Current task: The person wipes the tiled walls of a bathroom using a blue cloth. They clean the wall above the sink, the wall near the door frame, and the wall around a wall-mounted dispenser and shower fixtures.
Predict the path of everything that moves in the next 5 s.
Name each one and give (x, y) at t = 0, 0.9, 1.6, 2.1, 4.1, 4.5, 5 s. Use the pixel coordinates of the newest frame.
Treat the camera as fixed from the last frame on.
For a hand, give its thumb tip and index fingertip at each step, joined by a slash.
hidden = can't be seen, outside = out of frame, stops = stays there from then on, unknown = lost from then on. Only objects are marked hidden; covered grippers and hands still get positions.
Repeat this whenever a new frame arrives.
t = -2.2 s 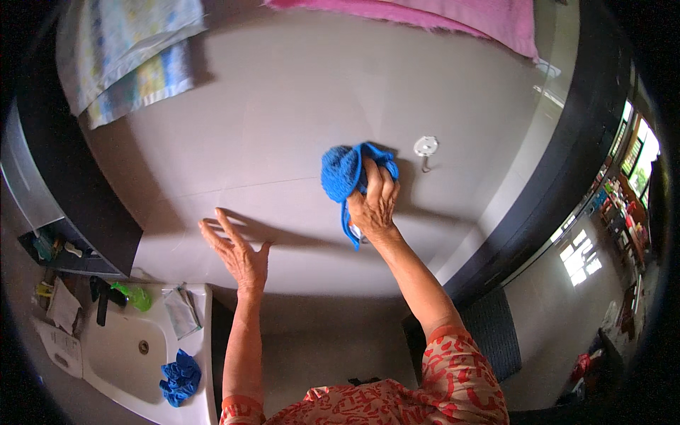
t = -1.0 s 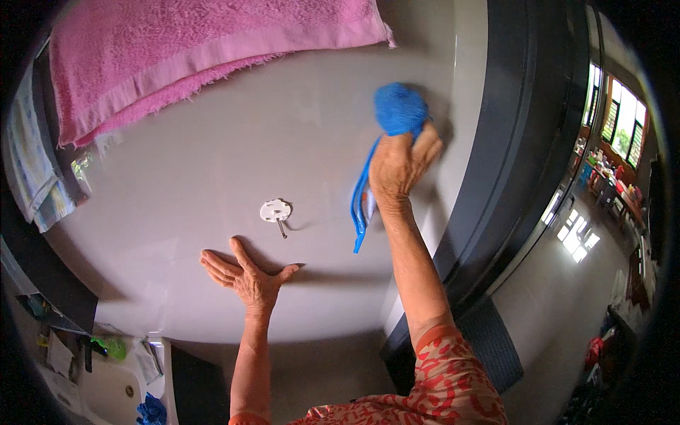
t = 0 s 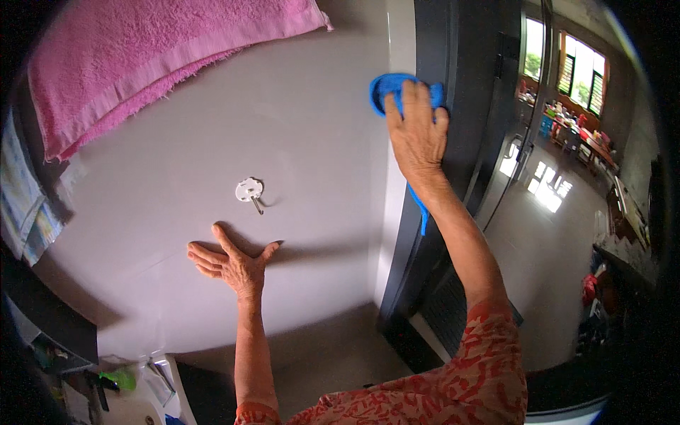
blue cloth: (402, 97) (391, 235) (296, 168) (322, 248) (295, 231) (356, 251) (308, 258)
right hand: (395, 120)/(393, 105) (384, 248)/(384, 242) (285, 194)/(277, 176) (314, 266)/(322, 246) (291, 244)/(295, 229) (343, 259)/(362, 253) (296, 266)/(314, 252)

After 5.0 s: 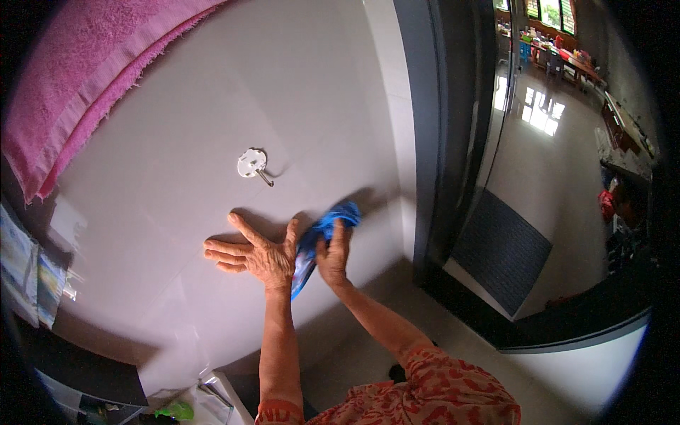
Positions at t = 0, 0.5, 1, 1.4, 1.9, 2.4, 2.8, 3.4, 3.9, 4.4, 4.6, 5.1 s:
blue cloth: (330, 226) (352, 268) (551, 340) hidden hidden hidden hidden hidden hidden hidden hidden hidden
left hand: (298, 225)/(227, 218) (289, 221)/(225, 217) (298, 217)/(246, 215) (590, 283)/(604, 248) unknown
right hand: (320, 238)/(335, 218) (355, 263)/(364, 241) (547, 347)/(562, 337) unknown

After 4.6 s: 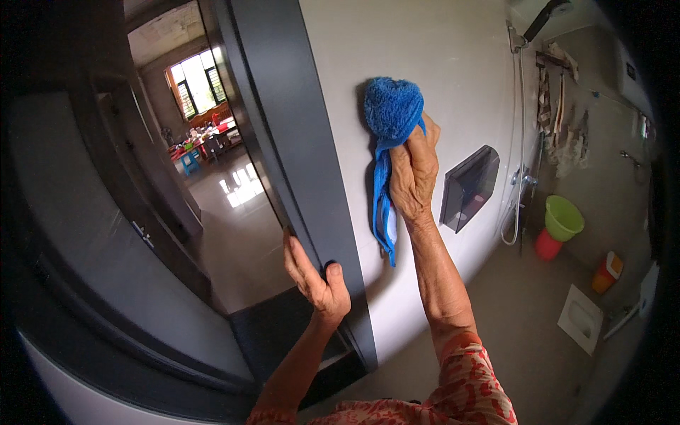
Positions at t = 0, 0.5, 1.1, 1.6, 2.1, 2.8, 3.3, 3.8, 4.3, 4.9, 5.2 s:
blue cloth: (392, 113) (357, 245) (466, 119) (455, 144) (417, 239) (434, 339) (456, 303) (432, 272) (395, 218) (430, 245) (363, 262)
left hand: (335, 263)/(291, 237) (336, 276)/(289, 237) (332, 262)/(283, 243) (335, 262)/(284, 240) (339, 255)/(289, 234) (424, 322)/(422, 317) (392, 288)/(402, 287) (400, 284)/(401, 278) (337, 262)/(299, 246) (338, 265)/(296, 246) (336, 274)/(294, 246)
right hand: (395, 141)/(388, 117) (348, 259)/(347, 249) (466, 126)/(474, 122) (464, 142)/(469, 146) (421, 240)/(431, 235) (446, 304)/(444, 284) (513, 293)/(509, 267) (426, 291)/(431, 277) (381, 234)/(384, 215) (419, 254)/(434, 243) (351, 281)/(351, 264)

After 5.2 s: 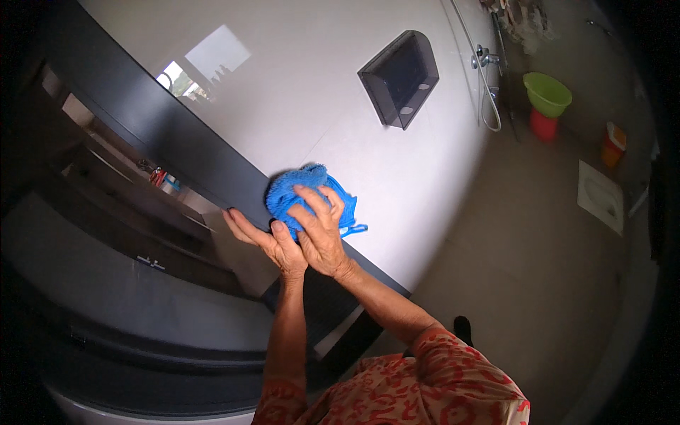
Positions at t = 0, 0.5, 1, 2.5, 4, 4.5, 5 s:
blue cloth: (306, 199) (399, 151) (386, 176) (316, 201) (297, 72) (275, 99) (321, 139)
left hand: (276, 222)/(229, 211) (282, 218)/(226, 223) (283, 216)/(227, 221) (297, 231)/(264, 224) (300, 235)/(268, 229) (300, 233)/(266, 227) (300, 234)/(261, 228)
right hand: (304, 222)/(292, 206) (392, 162)/(403, 145) (378, 187)/(392, 169) (315, 223)/(306, 204) (301, 93)/(295, 63) (279, 131)/(266, 104) (322, 164)/(320, 138)

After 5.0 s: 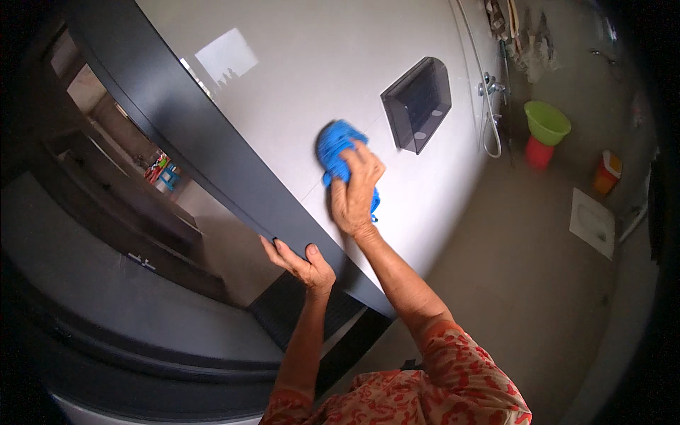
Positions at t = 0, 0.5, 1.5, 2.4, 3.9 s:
blue cloth: (342, 154) (360, 210) (332, 239) (340, 254) (421, 159)
left hand: (312, 246)/(273, 237) (312, 245)/(277, 234) (315, 283)/(264, 233) (296, 278)/(263, 230) (314, 245)/(258, 249)
right hand: (340, 179)/(342, 154) (352, 226)/(363, 207) (319, 265)/(316, 256) (318, 270)/(330, 250) (415, 160)/(427, 150)

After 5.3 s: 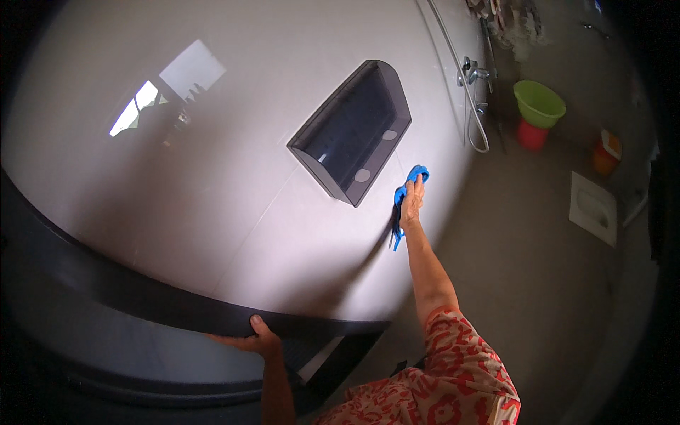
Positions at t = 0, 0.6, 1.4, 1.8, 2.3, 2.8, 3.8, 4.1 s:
blue cloth: (409, 186) (336, 260) (392, 214) (397, 224) (328, 279) (357, 269) (323, 260) (349, 223)
left hand: (248, 318)/(202, 328) (251, 305)/(201, 318) (260, 314)/(208, 332) (261, 315)/(210, 332) (273, 303)/(209, 316) (287, 309)/(281, 303) (288, 308)/(286, 300) (286, 306)/(286, 300)
right hand: (408, 181)/(416, 173) (316, 282)/(325, 258) (384, 221)/(398, 207) (395, 222)/(404, 213) (311, 295)/(324, 273) (344, 281)/(361, 264) (305, 279)/(308, 259) (336, 236)/(341, 212)

